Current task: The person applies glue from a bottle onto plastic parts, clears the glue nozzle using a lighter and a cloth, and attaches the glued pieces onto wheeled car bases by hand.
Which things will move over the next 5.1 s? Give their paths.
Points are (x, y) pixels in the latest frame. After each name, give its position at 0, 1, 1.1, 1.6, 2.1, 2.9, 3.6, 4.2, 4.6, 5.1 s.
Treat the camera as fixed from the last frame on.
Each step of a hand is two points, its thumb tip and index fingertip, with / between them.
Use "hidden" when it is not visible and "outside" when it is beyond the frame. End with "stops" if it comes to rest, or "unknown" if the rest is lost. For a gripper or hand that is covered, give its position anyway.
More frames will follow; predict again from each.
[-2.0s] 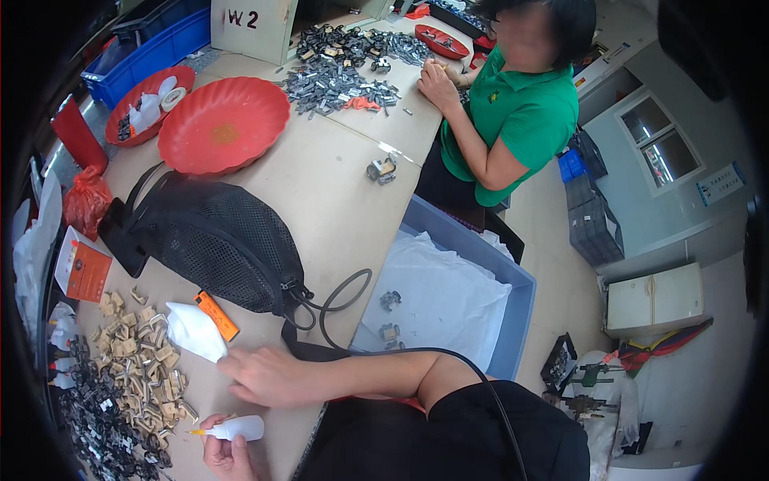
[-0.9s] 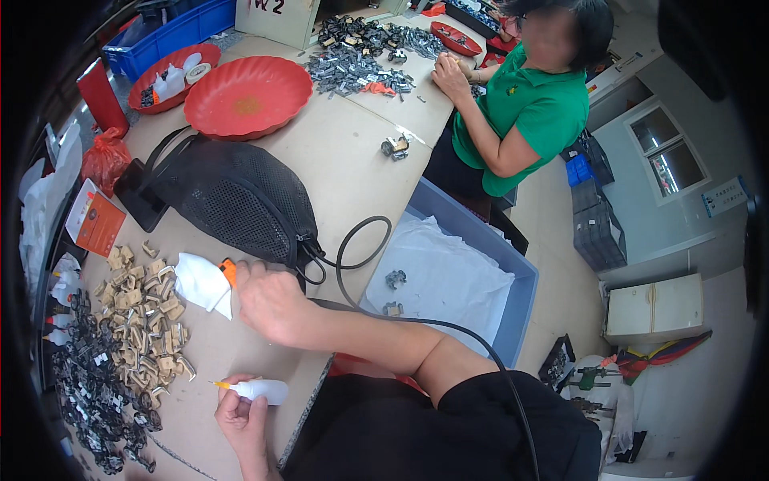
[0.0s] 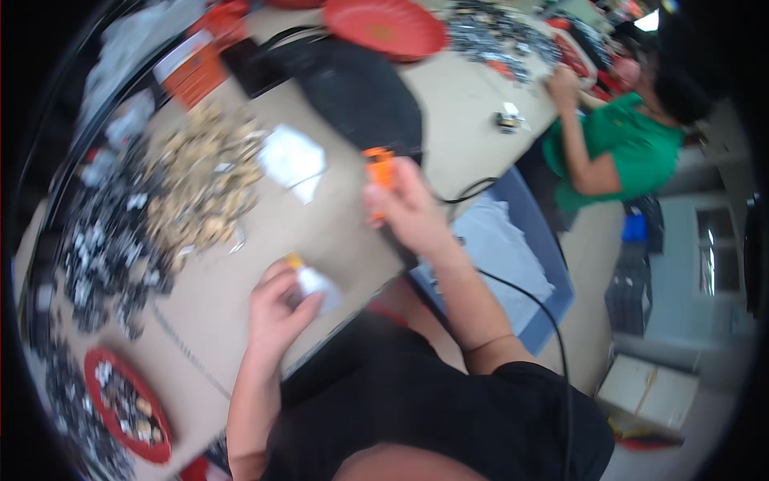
white glue bottle with yellow nozzle: (316, 286) (333, 291) (332, 293) (335, 293) stops
orange lighter: (380, 180) (330, 222) (322, 225) (319, 232) (320, 235) (319, 239) (318, 240) stops
left hand: (317, 298)/(310, 288) (337, 300)/(330, 293) (337, 301)/(331, 296) stops
right hand: (366, 193)/(369, 175) (325, 209)/(320, 213) (322, 206)/(320, 216) (321, 213)/(324, 215) (326, 213)/(329, 210) (329, 215)/(331, 207) unknown

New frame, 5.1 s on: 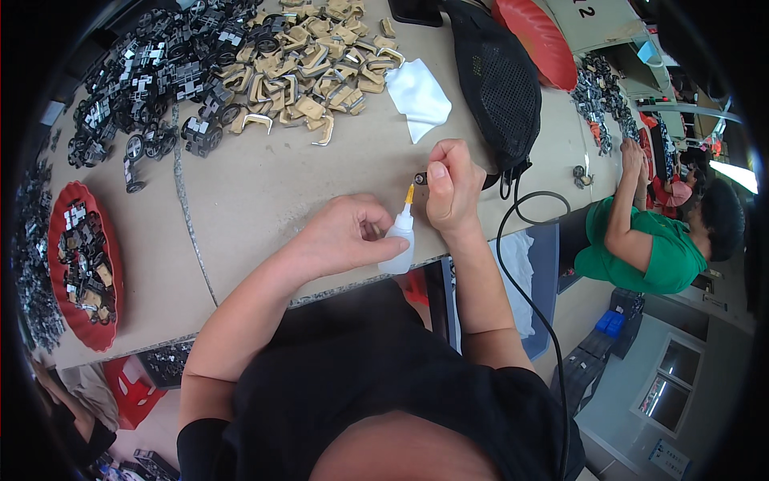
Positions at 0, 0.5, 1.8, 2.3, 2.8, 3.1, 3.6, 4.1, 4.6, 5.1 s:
white glue bottle with yellow nozzle: (399, 240) (399, 240) (398, 235) (399, 233) (399, 238) (388, 180) (388, 170) (365, 186) (357, 211) (352, 217)
small white cloth: (418, 97) (418, 97) (395, 161) (441, 122) (425, 130) (420, 89) stops
left hand: (398, 248)/(387, 245) (403, 248)/(389, 244) (400, 240)/(393, 236) (402, 236)/(397, 232) (392, 245)/(394, 239) (384, 180)/(391, 183) (296, 226)/(300, 198) (294, 231)/(291, 200) stops
right hand: (433, 163)/(437, 162) (432, 164)/(436, 163) (424, 162)/(418, 156) (474, 122)/(459, 120) (447, 126)/(432, 126) (398, 187)/(409, 150) (398, 174)/(387, 153) (385, 173)/(366, 165) (357, 213)/(365, 189) (349, 220)/(360, 195)

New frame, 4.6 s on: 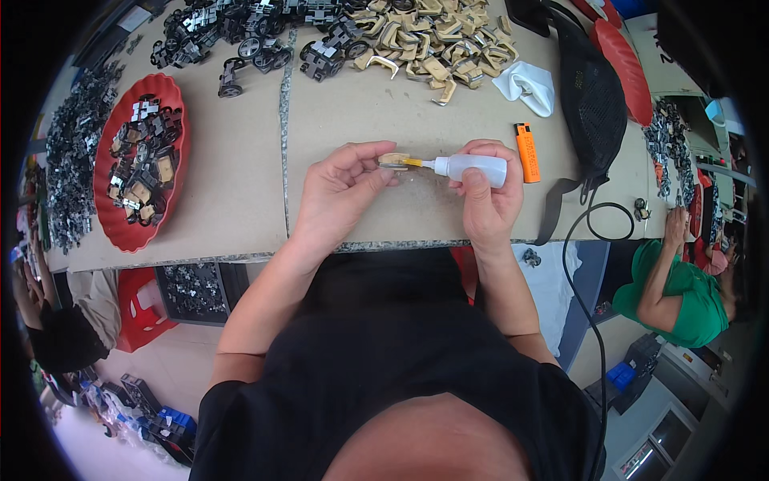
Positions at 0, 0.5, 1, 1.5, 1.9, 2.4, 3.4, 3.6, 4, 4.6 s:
white glue bottle with yellow nozzle: (471, 168) (464, 173) (464, 174) (463, 177) (464, 176) (465, 177) (490, 117) stops
tan U-shaped plastic part: (394, 161) (394, 163) (394, 162) (395, 163) (393, 163) (391, 161) (404, 148) (426, 162) (426, 164) (433, 150)
grey toy car base with black wheels: (320, 59) (320, 59) (320, 59) (320, 59) (320, 59) (320, 59) (320, 59) (320, 59) (320, 59) (330, 84)
left hand: (390, 175)/(396, 147) (391, 175)/(397, 147) (392, 175)/(397, 148) (391, 176)/(398, 147) (392, 175)/(396, 148) (388, 174)/(393, 149) (399, 164)/(405, 137) (411, 172)/(425, 143) (411, 173)/(430, 146) (336, 107)/(311, 68)
right hand: (466, 172)/(476, 154) (456, 178)/(470, 159) (455, 178)/(469, 159) (451, 181)/(469, 160) (450, 179)/(469, 161) (451, 181)/(471, 162) (486, 129)/(508, 116) (483, 157)/(472, 142) (453, 156)/(422, 155) (455, 148)/(441, 152)

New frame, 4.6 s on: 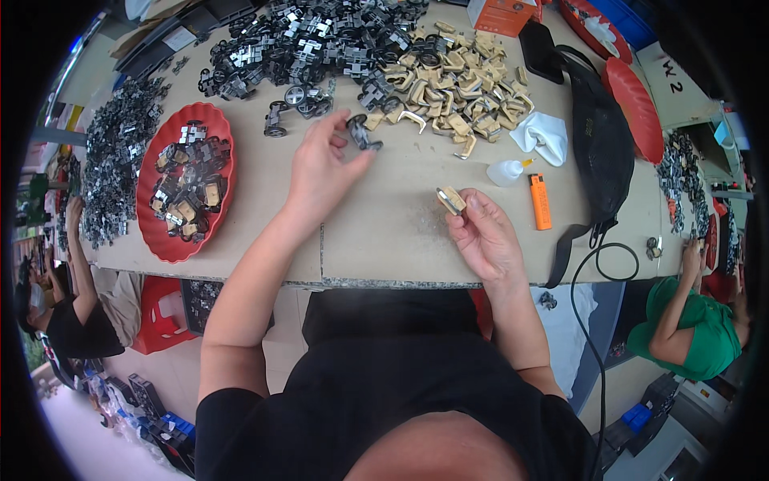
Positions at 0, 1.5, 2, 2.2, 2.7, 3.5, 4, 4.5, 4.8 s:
tan U-shaped plastic part: (452, 200) (434, 202) (430, 202) (430, 202) (428, 205) (417, 201) (411, 202) (416, 197) (420, 200)
grey toy car base with black wheels: (362, 133) (426, 205) (423, 204) (420, 203) (420, 205) (415, 205) (409, 207) (413, 201) (416, 204)
left hand: (367, 155)/(345, 116) (415, 223)/(417, 190) (414, 224)/(416, 192) (413, 224)/(415, 191) (414, 225)/(416, 192) (411, 220)/(406, 194) stops
right hand: (472, 198)/(459, 201) (454, 208)/(445, 205) (439, 211)/(436, 191) (438, 210)/(434, 189) (437, 209)/(433, 189) (418, 233)/(422, 204) (413, 231)/(417, 202) (425, 205)/(421, 189) (427, 207)/(421, 189)

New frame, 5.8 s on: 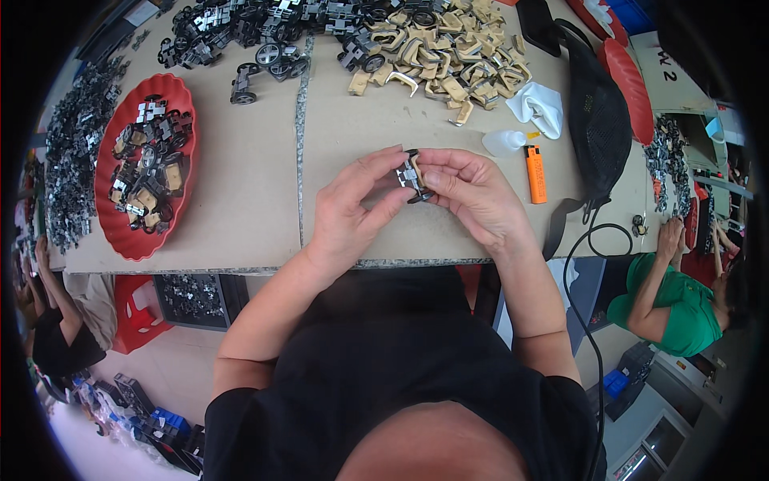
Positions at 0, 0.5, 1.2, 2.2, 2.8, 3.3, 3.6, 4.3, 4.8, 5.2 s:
tan U-shaped plastic part: (418, 172) (412, 170) (411, 191) (413, 189) (416, 196) (412, 192) (416, 194) stops
grey toy car base with black wheels: (412, 178) (406, 174) (411, 200) (413, 198) (418, 205) (419, 191) (419, 191) (414, 213) (412, 206) (412, 205)
left hand: (410, 196)/(405, 157) (404, 192)/(402, 158) (394, 205)/(402, 179) (397, 207)/(400, 190) (404, 204)/(409, 184) (408, 192)/(403, 179) (414, 196)/(405, 180) (403, 190)/(417, 190) (388, 214)/(395, 193) (392, 212)/(396, 195)
right hand: (432, 174)/(419, 158) (423, 193)/(417, 170) (420, 218)/(419, 190) (423, 215)/(425, 190) (438, 218)/(434, 197) (433, 201)/(425, 173) (421, 201)/(417, 181) (430, 223)/(425, 191) (424, 218)/(424, 195) (422, 221)/(421, 200)

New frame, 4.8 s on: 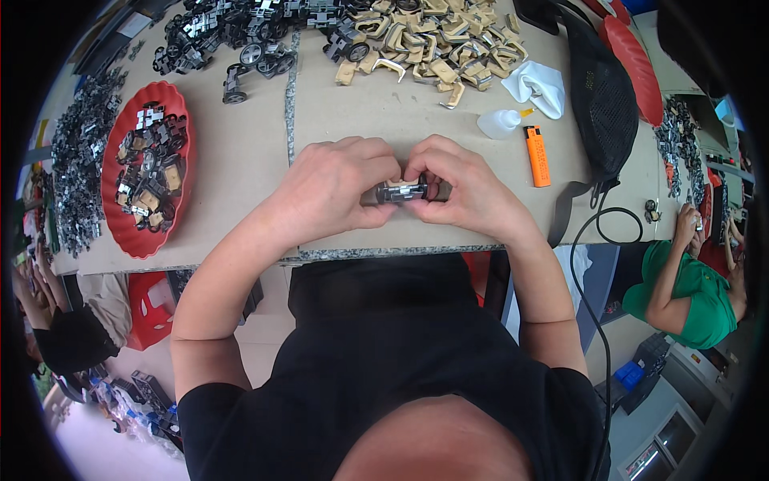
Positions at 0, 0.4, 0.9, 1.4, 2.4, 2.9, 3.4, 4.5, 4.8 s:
white glue bottle with yellow nozzle: (500, 121) (500, 121) (500, 121) (497, 122) (483, 139) (471, 158) (466, 159) (468, 161) (501, 130)
tan U-shaped plastic part: (404, 184) (404, 184) (155, 152) (145, 165) stops
grey toy car base with black wheels: (404, 192) (404, 191) (161, 149) (145, 167) stops
tan U-shaped plastic part: (345, 73) (345, 73) (345, 73) (350, 71) (398, 143) hidden hidden hidden (396, 143)
left hand: (381, 202)/(387, 179) (385, 200)/(389, 181) (167, 167)/(148, 147) (343, 90)/(346, 73) (395, 150)/(402, 129) unknown
right hand: (419, 204)/(417, 181) (417, 207)/(415, 185) (477, 184)/(488, 154) (493, 139)/(515, 121) (497, 137)/(491, 122) (468, 163)/(477, 143) (459, 162)/(472, 144) (455, 165)/(474, 147) (495, 140)/(506, 124)

